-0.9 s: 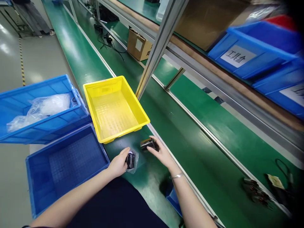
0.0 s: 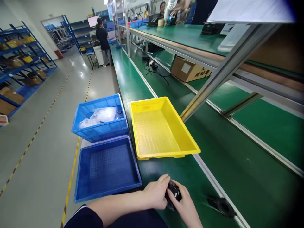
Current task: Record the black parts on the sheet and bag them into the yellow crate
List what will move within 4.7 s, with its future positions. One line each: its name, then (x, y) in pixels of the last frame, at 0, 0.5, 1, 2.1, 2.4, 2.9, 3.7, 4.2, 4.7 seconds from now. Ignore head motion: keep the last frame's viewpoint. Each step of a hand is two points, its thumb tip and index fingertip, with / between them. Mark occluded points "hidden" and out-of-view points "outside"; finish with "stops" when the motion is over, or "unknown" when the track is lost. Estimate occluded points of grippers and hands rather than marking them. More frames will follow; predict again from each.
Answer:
small clear bag with black parts: (169, 199) (168, 193) (167, 190) (175, 191) (180, 195) (189, 204) (187, 205) (194, 198) (184, 197)
black plastic part: (174, 191) (174, 193) (165, 186) (175, 191) (180, 195) (179, 196) (162, 175) (173, 180) (165, 175)
left hand: (164, 202)/(170, 177) (165, 203)/(173, 181) (166, 192)/(167, 175) (168, 190)/(169, 177) (171, 192)/(175, 182) (175, 201)/(175, 188) (160, 175)/(156, 171) (166, 185)/(172, 178) (135, 188)/(139, 181)
right hand: (169, 188)/(170, 181) (166, 191)/(170, 179) (170, 198)/(172, 184) (184, 198)/(181, 186) (189, 201)/(184, 189) (190, 202)/(184, 194) (193, 212)/(185, 203) (216, 216)/(205, 208) (202, 200)/(197, 195)

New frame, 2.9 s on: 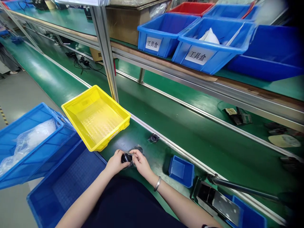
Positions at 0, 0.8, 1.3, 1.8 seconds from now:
black plastic part: (126, 158) (114, 153) (123, 150) (117, 151)
left hand: (128, 163)/(126, 155) (115, 154)/(112, 154) (124, 157)/(126, 148) (105, 180)/(106, 172)
right hand: (133, 155)/(130, 154) (139, 160)/(135, 158) (143, 152)/(140, 152) (137, 148)/(137, 147)

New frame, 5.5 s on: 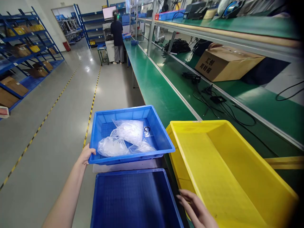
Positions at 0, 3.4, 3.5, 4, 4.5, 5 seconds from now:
light blue plastic crate: (129, 135) (101, 179) (112, 166) (129, 134) stops
right hand: (179, 193)/(175, 187) (148, 172)/(144, 162) (153, 159)/(149, 153) (160, 133)/(159, 129) (158, 130)/(159, 128) (157, 131)/(158, 126)

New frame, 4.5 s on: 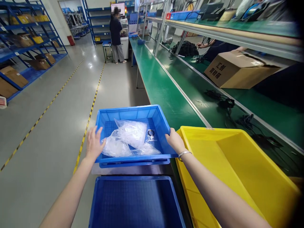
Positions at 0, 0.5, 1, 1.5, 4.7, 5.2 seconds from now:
light blue plastic crate: (134, 134) (132, 134) (131, 128) stops
large clear bag with white parts: (115, 146) (113, 146) (116, 159) (110, 177) (112, 146) (115, 136)
left hand: (106, 142)/(103, 131) (103, 135)/(103, 135) (109, 160)/(107, 162) (86, 198)/(87, 197) (115, 113)/(122, 118) (121, 112)/(120, 117)
right hand: (167, 134)/(168, 132) (167, 135)/(168, 130) (121, 169)/(121, 171) (120, 193)/(120, 197) unknown

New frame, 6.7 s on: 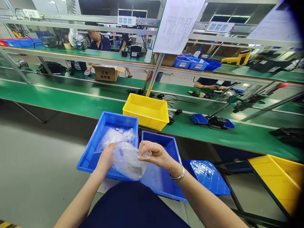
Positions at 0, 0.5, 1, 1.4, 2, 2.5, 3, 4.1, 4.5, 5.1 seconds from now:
large clear bag with white parts: (129, 161) (132, 162) (135, 154) (135, 149) (134, 149) (129, 149) (138, 154) (144, 150) (156, 143) (149, 148)
left hand: (109, 153)/(117, 143) (116, 153)/(121, 140) unknown
right hand: (139, 158)/(142, 157) (134, 149)/(134, 149) (138, 125)/(137, 127) (135, 118)/(136, 121) (136, 113)/(137, 117) (132, 125)/(133, 127) (137, 128)/(140, 133) (169, 137)/(161, 126) (172, 143)/(158, 131) (175, 133)/(168, 132)

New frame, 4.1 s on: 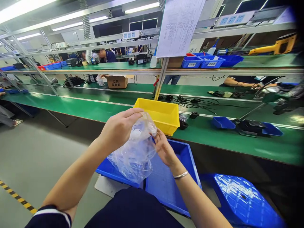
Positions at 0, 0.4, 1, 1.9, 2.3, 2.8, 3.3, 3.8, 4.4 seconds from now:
large clear bag with white parts: (134, 149) (149, 144) (148, 150) (158, 146) (153, 153) (146, 158) (144, 167) (145, 183) (138, 167)
left hand: (134, 121)/(147, 115) (148, 116)/(155, 111) (136, 156)/(135, 155) (130, 160)/(129, 155) (125, 158)/(126, 154) (124, 162)/(126, 148) unknown
right hand: (162, 139)/(158, 128) (169, 146)/(158, 134) (174, 136)/(169, 135) (180, 133)/(179, 134) (173, 137)/(174, 135) (155, 141)/(157, 140) (154, 150)/(154, 151) (154, 189)/(138, 164) (141, 169)/(139, 169)

